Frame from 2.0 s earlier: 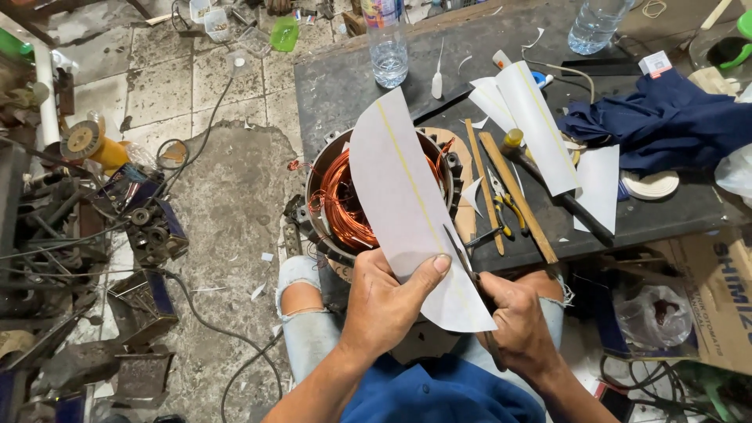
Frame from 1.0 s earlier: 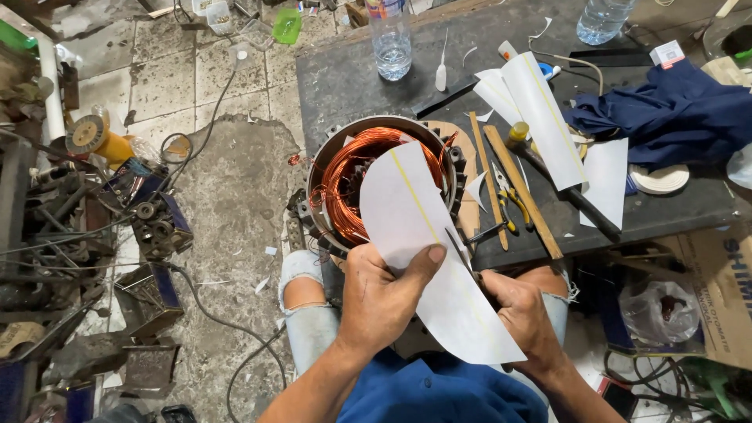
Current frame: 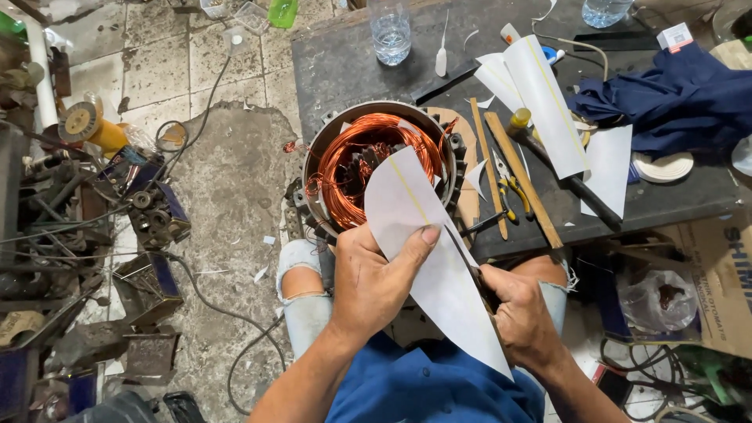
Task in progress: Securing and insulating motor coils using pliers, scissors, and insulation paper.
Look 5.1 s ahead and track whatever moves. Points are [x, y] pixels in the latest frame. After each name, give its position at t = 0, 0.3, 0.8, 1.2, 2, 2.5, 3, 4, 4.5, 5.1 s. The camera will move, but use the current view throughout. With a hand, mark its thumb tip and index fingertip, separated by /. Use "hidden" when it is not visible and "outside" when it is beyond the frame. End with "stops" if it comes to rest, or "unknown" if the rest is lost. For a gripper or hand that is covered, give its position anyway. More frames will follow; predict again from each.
curved white insulation paper with yellow line: [428, 256] [440, 269] [451, 283] [434, 271] [400, 276] [406, 289] [420, 302] [438, 323] [457, 328] [386, 346]
large metal scissors: [472, 268] [476, 269] [476, 266] [478, 287] [455, 250] [433, 254] [441, 258] [452, 259] [463, 264] [535, 186]
left hand: [433, 231]/[436, 245] [441, 239]/[441, 249] [447, 248]/[442, 267] [427, 239]/[425, 247] [386, 229]/[369, 253] [390, 232]/[363, 263] [401, 242]/[396, 259] [402, 240]/[407, 247] [426, 248]/[428, 256] [317, 334]/[322, 323]
right hand: [463, 293]/[487, 310] [461, 294]/[487, 308] [460, 295]/[491, 308] [463, 306]/[496, 310] [457, 291]/[483, 312] [430, 286]/[469, 305] [428, 299]/[449, 298] [448, 289]/[468, 304] [450, 288]/[464, 298] [526, 202]/[556, 211]

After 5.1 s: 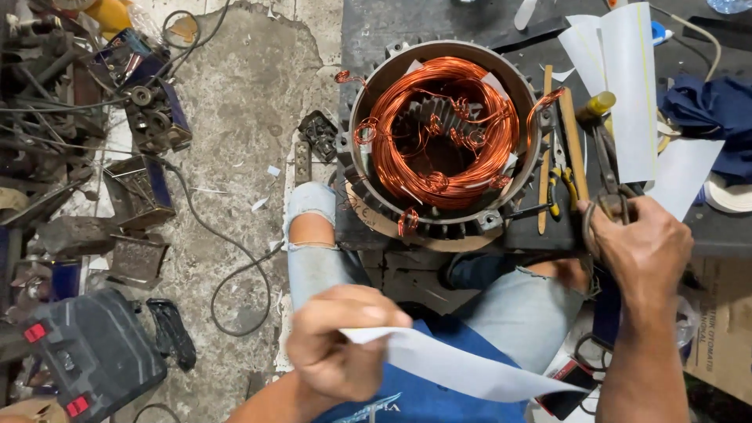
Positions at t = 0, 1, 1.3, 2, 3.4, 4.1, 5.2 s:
curved white insulation paper with yellow line: [458, 368] [625, 171] [652, 137] [703, 186] [554, 158] [542, 185] [522, 286]
large metal scissors: [606, 188] [593, 186] stops
motor stator with copper coils: [444, 135] [444, 135] [451, 130] [474, 113] [447, 137] [447, 137] [495, 108]
left hand: [374, 333]/[377, 317] [326, 181]/[331, 152] [386, 141]/[378, 105] [507, 90]/[532, 83] [322, 131]/[341, 113] [336, 124]/[349, 108] [514, 128]/[504, 112]
right hand: [587, 203]/[616, 219] [612, 237]/[587, 254] [629, 221]/[661, 204] [735, 216]/[737, 204] [579, 110]/[563, 123] [597, 124]/[566, 148] [505, 297]/[487, 301]

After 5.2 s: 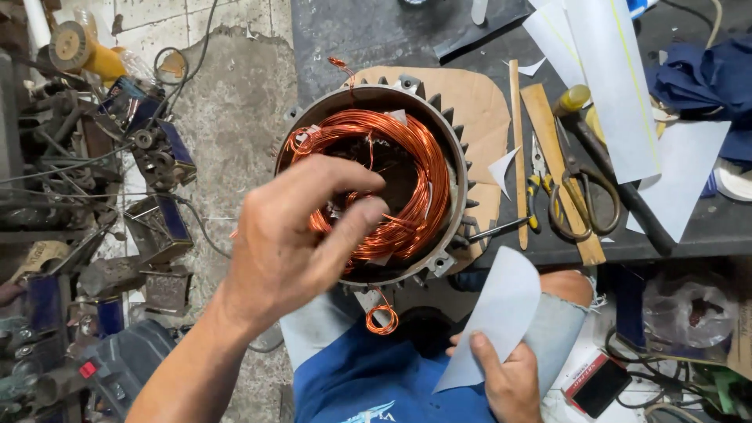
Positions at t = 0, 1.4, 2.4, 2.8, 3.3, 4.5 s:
curved white insulation paper with yellow line: [498, 315] [581, 261] [603, 261] [589, 238] [528, 211] [511, 179]
motor stator with copper coils: [374, 186] [328, 206] [335, 198] [340, 195] [344, 191] [309, 195]
left hand: [383, 217]/[380, 193] [290, 283]/[313, 287] [339, 315]/[345, 300] [342, 312]/[345, 302] [336, 308]/[349, 304] [314, 302]/[330, 307]
right hand: [479, 330]/[464, 332] [583, 333]/[588, 265] [666, 277]/[616, 267] [565, 263]/[551, 269] [520, 262]/[499, 261] [525, 232]/[508, 232]

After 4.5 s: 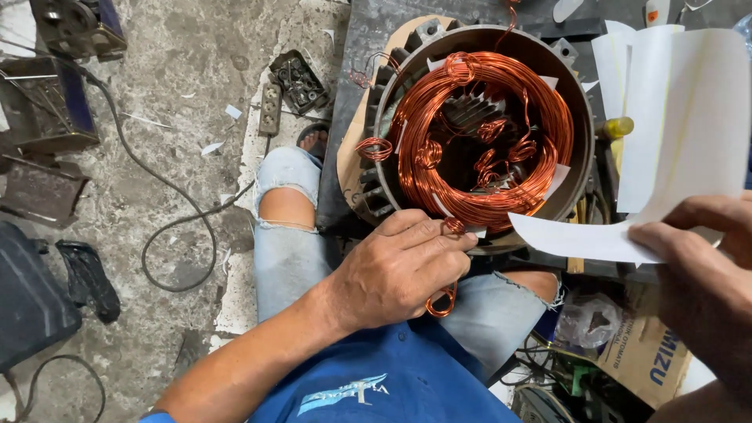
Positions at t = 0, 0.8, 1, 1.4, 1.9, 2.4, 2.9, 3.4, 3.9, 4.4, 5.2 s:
curved white insulation paper with yellow line: [664, 188] [600, 192] [595, 181] [599, 176] [605, 175] [619, 153] [598, 91] [556, 116] [551, 115] [595, 111] [608, 120]
motor stator with copper coils: [482, 139] [482, 135] [490, 137] [490, 137] [485, 146] [486, 148] [465, 171] [476, 150] [469, 167] [476, 169] [464, 177]
left hand: [459, 260]/[458, 268] [460, 281]/[472, 261] [460, 341]/[475, 270] [374, 50]/[385, 25] [471, 38]/[491, 12] [417, 63]/[440, 21] [366, 152]/[354, 114] [443, 89]/[456, 51] [418, 114]/[444, 95] [440, 115]/[455, 85] [443, 128]/[455, 90]
right hand: [651, 239]/[635, 235] [574, 236]/[551, 224] [558, 229]/[541, 214] [607, 229]/[640, 183] [645, 179]/[623, 138] [671, 137]/[616, 106] [644, 111]/[594, 68] [586, 152]/[578, 130] [586, 149]/[576, 132] [619, 170]/[612, 145] [624, 190]/[617, 196]

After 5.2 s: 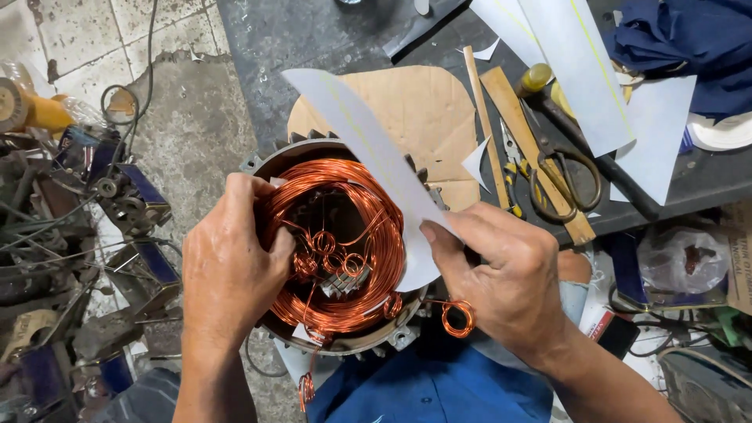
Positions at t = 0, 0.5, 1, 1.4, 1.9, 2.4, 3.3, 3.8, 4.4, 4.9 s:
curved white insulation paper with yellow line: [382, 165] [347, 158] [377, 145] [383, 145] [335, 167] [326, 182] [288, 178] [277, 172] [280, 186] [312, 169]
motor stator with copper coils: [338, 247] [323, 247] [312, 251] [308, 254] [308, 253] [302, 254] [283, 265] [269, 270] [272, 269] [275, 273]
left hand: [275, 233]/[263, 200] [270, 231]/[259, 203] [260, 231]/[252, 205] [255, 233]/[248, 208] [254, 232]/[248, 208] [253, 230]/[248, 210] [248, 242]/[240, 235] [232, 246]/[235, 224] [249, 247]/[236, 238] [258, 256]/[232, 209]
right hand: [425, 228]/[431, 230] [404, 212]/[415, 233] [397, 210]/[443, 267] [401, 213]/[449, 271] [384, 216]/[379, 227] [381, 212]/[366, 204] [310, 182]/[305, 183] [284, 161]/[303, 184] [310, 166]/[286, 176] [324, 197]/[330, 184]

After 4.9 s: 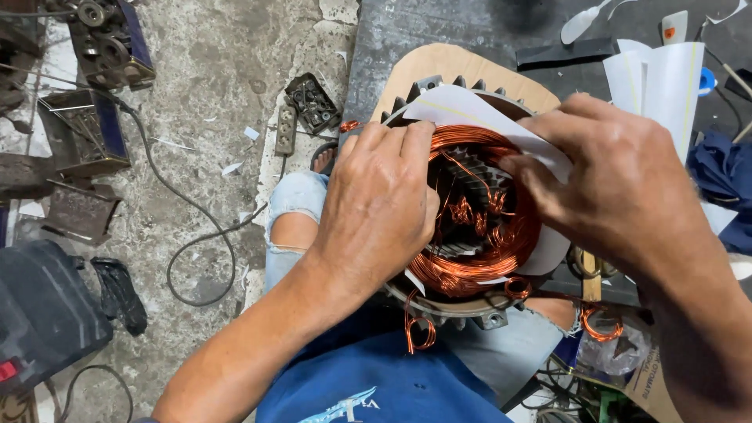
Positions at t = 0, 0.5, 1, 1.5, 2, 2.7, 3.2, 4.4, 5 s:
curved white insulation paper with yellow line: [511, 132] [686, 71] [511, 17] [385, 142] [343, 191] [461, 199] [472, 27] [280, 145] [276, 172]
motor stator with copper coils: [464, 211] [463, 212] [432, 215] [452, 212] [459, 215] [474, 212] [467, 207] [453, 215] [453, 215]
left hand: [417, 186]/[428, 127] [454, 174]/[421, 74] [425, 50]/[431, 71] [404, 172]/[402, 116] [410, 160]/[380, 96] [400, 158]/[410, 138] [396, 167]/[407, 149] [377, 148]/[331, 179] [348, 161]/[341, 165]
right hand: [508, 163]/[518, 154] [721, 88]/[684, 108] [480, 86]/[499, 62] [462, 105]/[446, 101] [468, 114]/[434, 119] [465, 97]/[458, 74] [475, 83]/[479, 100] [445, 110]/[448, 112] [441, 105]/[457, 122]

